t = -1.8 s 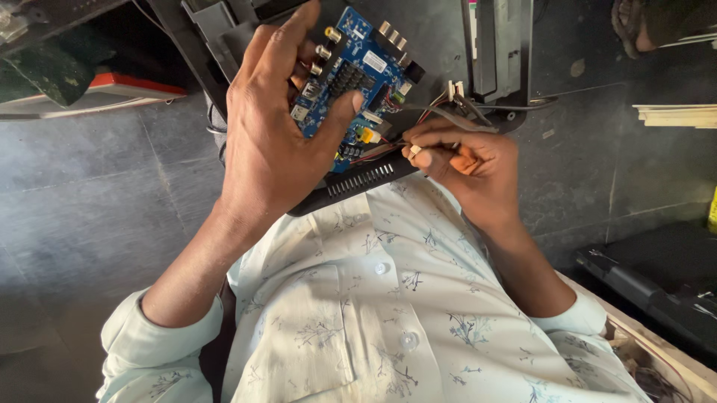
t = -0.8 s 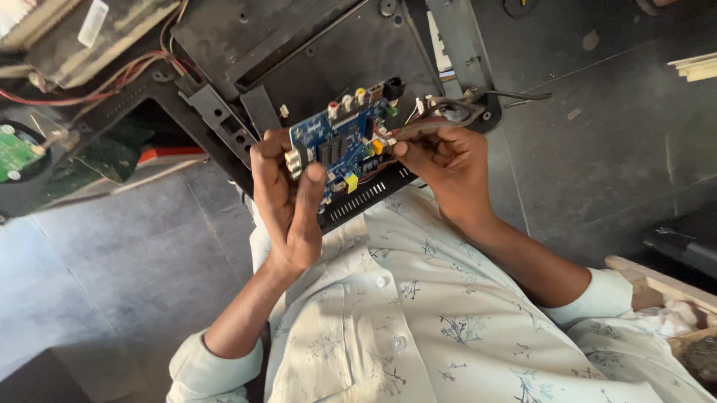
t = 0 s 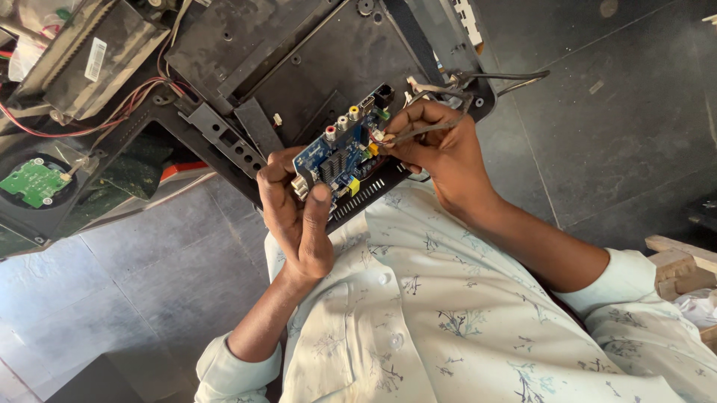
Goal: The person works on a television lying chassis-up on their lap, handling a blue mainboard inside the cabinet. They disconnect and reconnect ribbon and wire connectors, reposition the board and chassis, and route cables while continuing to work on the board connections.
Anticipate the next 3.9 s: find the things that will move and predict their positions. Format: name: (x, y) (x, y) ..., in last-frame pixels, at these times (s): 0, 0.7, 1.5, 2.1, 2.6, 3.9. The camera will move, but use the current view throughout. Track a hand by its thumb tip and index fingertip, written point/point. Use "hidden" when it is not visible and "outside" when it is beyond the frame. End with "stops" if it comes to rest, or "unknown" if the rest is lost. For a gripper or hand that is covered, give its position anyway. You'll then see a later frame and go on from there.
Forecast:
blue circuit mainboard: (342, 157) (330, 175) (346, 192) (343, 191) (334, 183) (339, 191)
thin wire with small white plug: (383, 141) (374, 150) hidden hidden (370, 155) (377, 161)
left hand: (320, 188)/(303, 166) (305, 226)/(297, 186) (323, 243)/(319, 205) (321, 246)/(325, 189) (345, 214)/(327, 183) (349, 205)/(328, 195)
right hand: (389, 147)/(393, 135) (380, 153)/(377, 147) (386, 159)/(384, 156) (379, 158)/(380, 157) (379, 155)/(379, 147) (391, 161)/(385, 155)

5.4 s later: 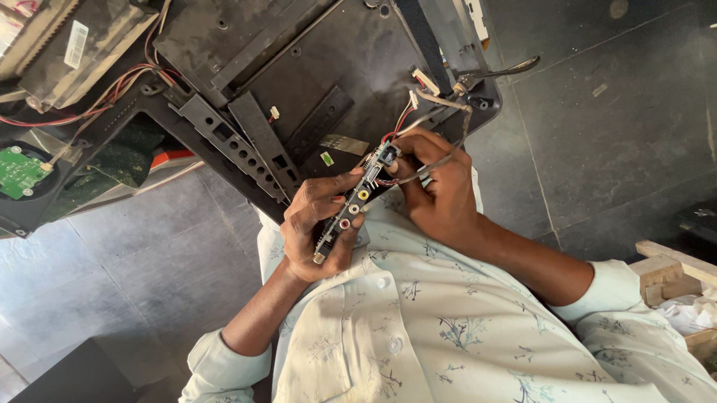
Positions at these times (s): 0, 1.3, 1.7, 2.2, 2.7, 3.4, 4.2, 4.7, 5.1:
blue circuit mainboard: (357, 201) (315, 149) (317, 147) (319, 141) (320, 138) (321, 139) (327, 145) (321, 148) (323, 152)
thin wire with small white plug: hidden (377, 130) (391, 128) (414, 119) (417, 114) (411, 120) (390, 131) (377, 131) (375, 134)
left hand: (360, 213)/(338, 205) (302, 144)/(278, 120) (309, 140)/(282, 111) (317, 131)/(296, 104) (320, 128)/(300, 104) (323, 131)/(298, 104) (328, 148)/(300, 118) (321, 155)/(295, 128) (326, 164)/(303, 136)
right hand: (392, 160)/(391, 154) (384, 135)/(382, 122) (397, 125)/(394, 120) (410, 115)/(410, 114) (416, 115)/(415, 108) (414, 119)/(415, 111) (401, 135)/(402, 119) (384, 137)/(385, 123) (383, 138)/(393, 124)

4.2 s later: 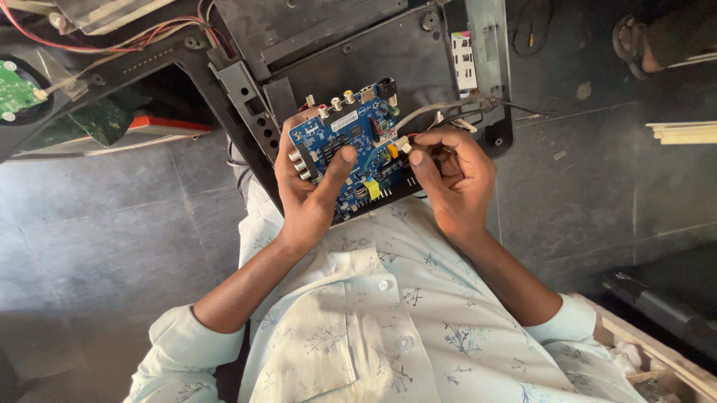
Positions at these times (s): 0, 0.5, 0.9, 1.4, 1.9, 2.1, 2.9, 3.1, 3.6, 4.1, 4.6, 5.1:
blue circuit mainboard: (348, 148) (343, 149) (343, 154) (344, 162) (343, 166) (341, 166) (339, 167) (339, 166) (338, 166) (335, 163) (335, 160) (352, 152)
thin wire with small white plug: (407, 148) (398, 145) (397, 147) (398, 156) (397, 158) (396, 158) (395, 158) (396, 158) (394, 157) (390, 153) (396, 149) (399, 151)
left hand: (351, 150)/(327, 116) (344, 156)/(320, 125) (346, 165)/(325, 134) (346, 181)/(325, 149) (343, 185)/(322, 157) (341, 185)/(319, 154) (339, 187)/(319, 159) (339, 187)/(318, 159) (340, 188)/(319, 160) (336, 184)/(316, 155) (335, 178)/(315, 148) (351, 165)/(334, 135)
right hand: (417, 154)/(420, 140) (400, 153)/(404, 140) (401, 153)/(413, 142) (400, 159)/(416, 143) (398, 163)/(413, 152) (397, 163)/(412, 155) (396, 166)/(410, 155) (395, 165)/(406, 153) (394, 161)/(402, 147) (390, 162)/(401, 152) (393, 159)/(398, 130) (394, 153)/(398, 131)

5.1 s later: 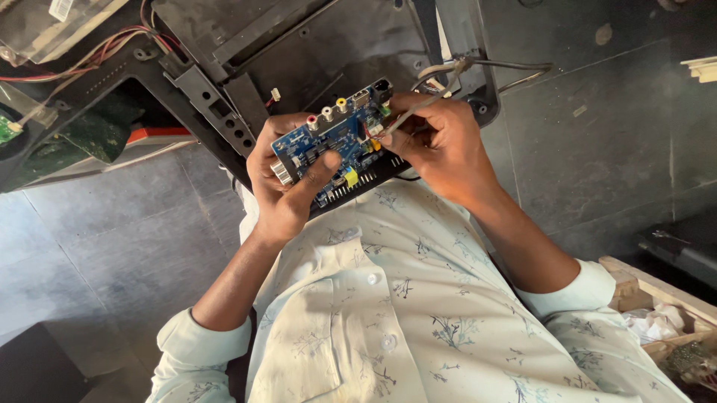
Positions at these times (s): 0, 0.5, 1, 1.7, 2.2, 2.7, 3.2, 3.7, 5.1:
blue circuit mainboard: (334, 142) (346, 137) (397, 61) (429, 58) (429, 64) (399, 87) (391, 52) (378, 69) (398, 102)
thin wire with small white plug: (381, 134) (387, 132) (331, 157) stops
grey sleeved ribbon cable: (423, 104) (423, 104) (475, 81) (418, 147) stops
left hand: (334, 156)/(314, 127) (347, 152)/(331, 122) (398, 84)/(400, 32) (447, 80)/(491, 22) (356, 56)/(346, 11) (351, 30)/(366, 3) (358, 24)/outside (349, 29)/outside (338, 123)/(312, 63)
right hand: (381, 137)/(383, 113) (386, 132)/(388, 116) (484, 96)/(481, 86) (486, 99)/(501, 73) (508, 81)/(522, 72) (414, 155)/(439, 128) (450, 85)/(461, 59) (440, 82)/(469, 26) (467, 109)/(447, 84)

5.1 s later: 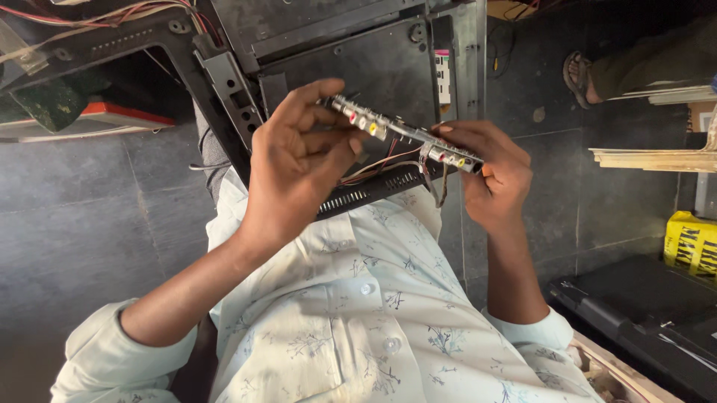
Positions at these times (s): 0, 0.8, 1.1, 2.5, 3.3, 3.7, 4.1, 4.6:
blue circuit mainboard: (406, 134) (388, 133) (376, 119) (404, 98) (432, 129) (432, 97) (422, 114) (431, 106)
grey sleeved ribbon cable: (431, 185) (431, 185) (431, 185) (431, 185) (404, 220) (403, 105) (421, 22) outside
black power cord: (498, 122) (498, 122) (498, 122) (419, 186) (458, 144) stops
left hand: (355, 141)/(340, 85) (338, 154)/(320, 147) (330, 142)/(306, 149) (364, 80)/(353, 61) (448, 107)/(468, 102) (424, 93)/(448, 80) (421, 97)/(449, 98) (408, 93)/(426, 104)
right hand: (455, 152)/(446, 129) (443, 169)/(428, 144) (428, 173)/(429, 163) (434, 205)/(441, 199) (402, 208)/(416, 213) (432, 124)/(436, 118) (455, 48)/(459, 31) outside

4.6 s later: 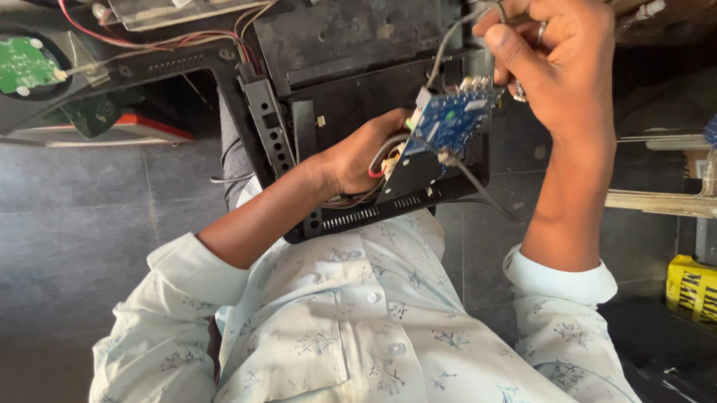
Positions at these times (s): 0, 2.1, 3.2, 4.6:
blue circuit mainboard: (439, 137) (466, 91) (407, 122) (408, 143)
black power cord: (465, 170) (465, 170) (465, 170) (443, 171)
left hand: (419, 123)/(435, 134) (433, 126)/(441, 68) (368, 148)/(365, 128) (382, 161)/(369, 124)
right hand: (490, 34)/(488, 30) (480, 66)/(470, 46) (456, 108)/(460, 76) (452, 191)/(440, 187)

